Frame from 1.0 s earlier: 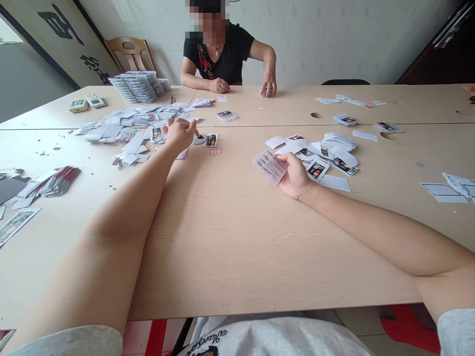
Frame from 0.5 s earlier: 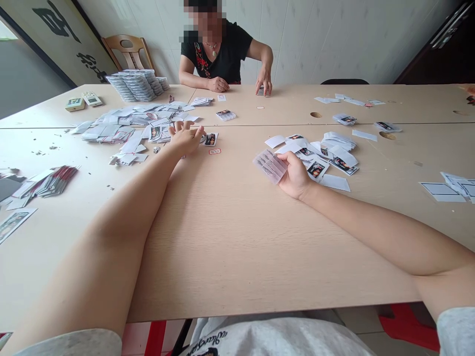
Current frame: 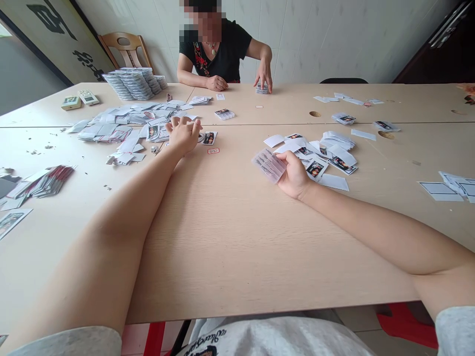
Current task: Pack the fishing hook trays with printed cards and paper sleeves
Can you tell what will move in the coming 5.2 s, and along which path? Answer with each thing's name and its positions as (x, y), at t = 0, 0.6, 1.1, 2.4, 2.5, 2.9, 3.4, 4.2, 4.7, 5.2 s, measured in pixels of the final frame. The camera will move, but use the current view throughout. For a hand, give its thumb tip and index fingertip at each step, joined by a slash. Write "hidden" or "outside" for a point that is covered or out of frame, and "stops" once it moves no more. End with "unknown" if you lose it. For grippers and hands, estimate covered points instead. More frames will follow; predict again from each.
clear plastic fishing hook tray: (269, 166) (269, 165) (269, 166) (267, 164) (264, 163) (259, 160) (250, 178) (252, 174) (258, 177) (252, 190)
left hand: (199, 121)/(203, 132) (198, 122)/(200, 139) (192, 118)/(196, 136) (200, 124)/(198, 128) (202, 125)/(198, 125) (216, 125)/(220, 126) (255, 188)/(255, 168) (267, 177)/(260, 167) (266, 173)/(264, 166) (194, 219)/(201, 193)
right hand: (276, 155)/(275, 155) (276, 155)/(274, 156) (276, 155)/(275, 156) (275, 155)/(272, 157) (275, 154)/(270, 156) (271, 153)/(269, 158) (270, 155)/(269, 160) (272, 154)/(272, 160) (266, 159)/(266, 164) (252, 185)/(251, 184)

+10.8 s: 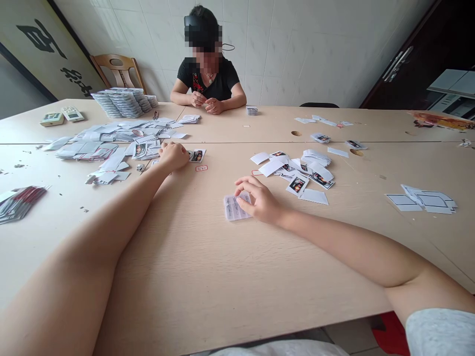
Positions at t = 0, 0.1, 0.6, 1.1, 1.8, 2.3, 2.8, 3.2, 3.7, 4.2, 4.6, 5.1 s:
printed photo sticker card: hidden hidden hidden hidden hidden hidden hidden hidden (292, 165) (291, 166) (295, 163) (303, 156)
right hand: (240, 201)/(238, 199) (240, 201)/(238, 199) (240, 201)/(238, 200) (241, 201)/(239, 200) (302, 145)/(300, 145) (318, 168)/(317, 166) (315, 173)/(326, 164) (318, 170)/(320, 165) (299, 167)/(293, 164) (288, 175)/(294, 165) (292, 175)/(294, 163) (302, 167)/(300, 150)

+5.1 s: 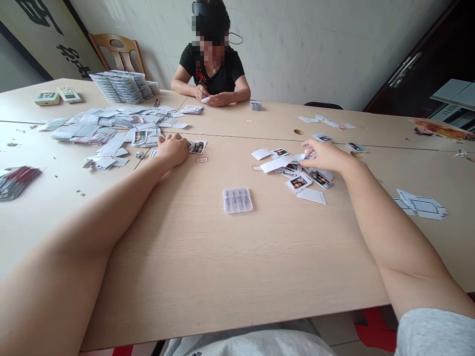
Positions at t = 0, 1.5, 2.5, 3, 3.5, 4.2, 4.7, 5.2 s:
clear plastic fishing hook tray: (238, 200) (240, 202) (248, 216) stops
printed photo sticker card: (304, 154) (244, 168) (243, 179) (241, 177) (239, 176) (237, 174) (234, 172) (230, 170)
white sticker backing paper: hidden hidden hidden (250, 181) (250, 179) (250, 175) (250, 170) (251, 169)
left hand: (185, 145)/(187, 148) (245, 192)/(241, 190) (245, 189)/(238, 190) (242, 186)/(238, 190) (240, 184)/(238, 187) (234, 179)/(233, 182) (228, 175)/(223, 177) (223, 171)/(221, 171)
right hand: (302, 166)/(301, 148) (255, 181)/(255, 163) (246, 192)/(247, 185) (247, 192)/(248, 184) (249, 187)/(252, 181) (252, 183)/(254, 175) (254, 180)/(257, 174) (257, 177)/(263, 173)

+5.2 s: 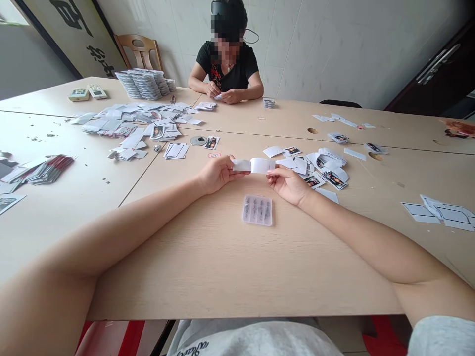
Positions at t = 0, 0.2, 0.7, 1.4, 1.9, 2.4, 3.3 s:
white sticker backing paper: (263, 165) (262, 166) (264, 164) (265, 164) (264, 164) (265, 162) (323, 131)
right hand: (269, 173)/(275, 170) (270, 168)/(274, 167) (272, 166)/(274, 165) (275, 166)/(281, 167) (275, 166)/(281, 167) (275, 166)/(280, 167) (331, 134)/(334, 128)

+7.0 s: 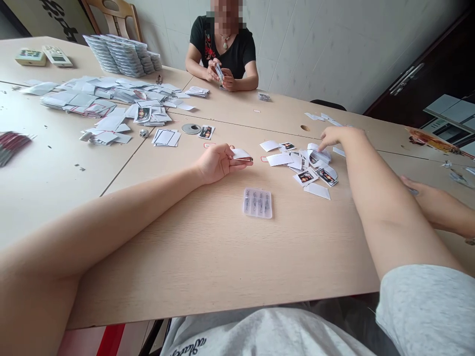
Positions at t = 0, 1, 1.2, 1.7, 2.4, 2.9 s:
printed photo sticker card: (240, 154) (240, 159) (242, 157) (268, 152) (271, 153) (267, 155)
left hand: (234, 156)/(234, 154) (240, 161)/(238, 164) (240, 161)/(242, 162) (251, 178)/(253, 172) (258, 203)/(267, 188) (259, 204)/(264, 188)
right hand: (314, 148)/(322, 143) (246, 181)/(239, 161) (246, 182)/(239, 159) (268, 157)/(269, 154) (264, 160)/(270, 156) (264, 163)/(267, 154)

